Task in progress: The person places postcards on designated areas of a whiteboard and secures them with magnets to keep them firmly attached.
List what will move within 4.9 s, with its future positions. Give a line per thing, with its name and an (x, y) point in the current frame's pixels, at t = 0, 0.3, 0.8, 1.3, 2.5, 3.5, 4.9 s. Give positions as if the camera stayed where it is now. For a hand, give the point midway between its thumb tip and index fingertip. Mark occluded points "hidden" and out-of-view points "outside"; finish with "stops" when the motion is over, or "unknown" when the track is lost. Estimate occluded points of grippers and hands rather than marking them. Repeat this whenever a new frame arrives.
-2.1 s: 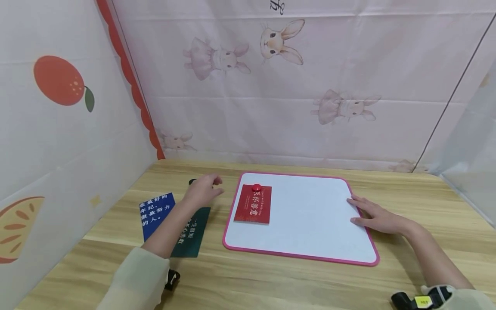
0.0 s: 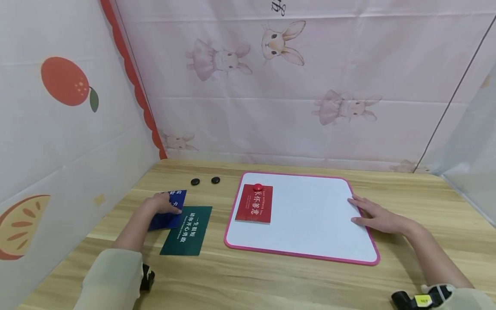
blue postcard: (167, 213) (168, 213) (170, 211) (171, 211) (169, 210) (174, 209) (189, 205)
left hand: (169, 204) (169, 203) (165, 200) (165, 204) (154, 203) (158, 203) (173, 197)

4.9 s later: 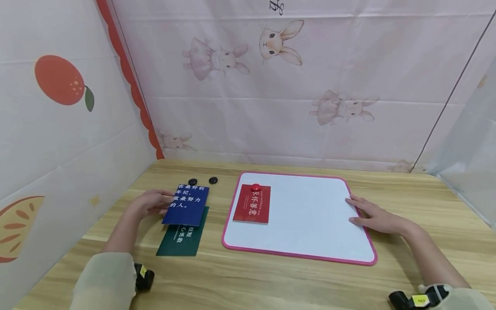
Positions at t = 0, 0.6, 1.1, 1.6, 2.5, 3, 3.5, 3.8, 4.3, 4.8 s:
blue postcard: (186, 205) (197, 202) (207, 198) (215, 196) (235, 194) (241, 194) (249, 195) (252, 196) (260, 196) (266, 196)
left hand: (170, 197) (180, 194) (191, 190) (198, 186) (217, 185) (225, 185) (232, 186) (235, 186) (242, 185) (248, 186)

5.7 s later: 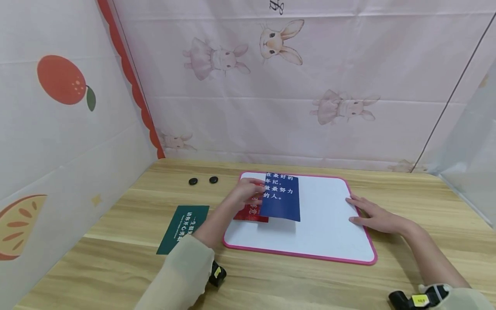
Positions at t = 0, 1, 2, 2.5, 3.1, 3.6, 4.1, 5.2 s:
blue postcard: (281, 197) (288, 202) (289, 205) stops
left hand: (261, 186) (271, 190) (270, 194) (272, 196) (272, 197) (271, 196) (270, 196) (242, 173)

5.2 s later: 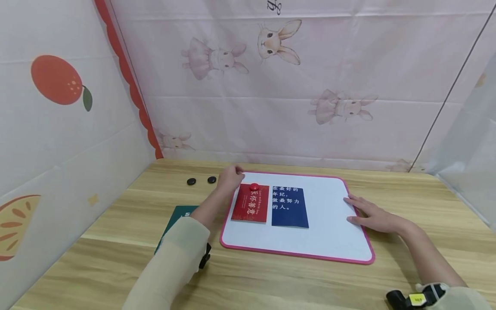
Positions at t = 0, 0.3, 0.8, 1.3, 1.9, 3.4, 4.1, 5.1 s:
round black magnet: (212, 180) (212, 180) (213, 179) (214, 181) (215, 181) (230, 177) (245, 175) (255, 177)
left hand: (240, 173) (221, 173) (210, 180) (208, 183) (210, 183) (228, 179) (242, 178) (252, 179)

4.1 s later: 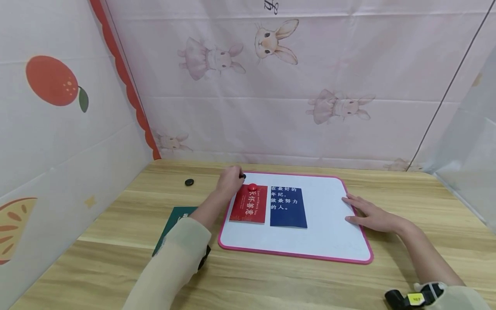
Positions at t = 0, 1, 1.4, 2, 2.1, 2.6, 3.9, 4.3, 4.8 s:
round black magnet: (243, 176) (253, 178) (259, 178) (266, 180) (268, 180) (270, 180) (283, 184) (286, 186) (287, 188)
left hand: (240, 178) (251, 180) (256, 180) (263, 181) (264, 181) (268, 182) (280, 185) stops

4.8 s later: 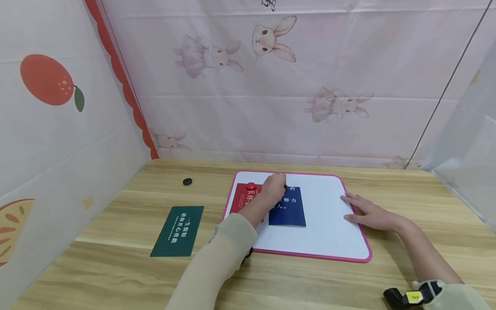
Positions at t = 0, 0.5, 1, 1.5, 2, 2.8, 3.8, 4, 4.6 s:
dark green postcard: (177, 231) (177, 231) (177, 231) (177, 231) (177, 231) (177, 231) (177, 231) (177, 242) (178, 237)
left hand: (281, 186) (281, 186) (280, 186) (272, 181) (256, 184) (223, 193) (186, 216) stops

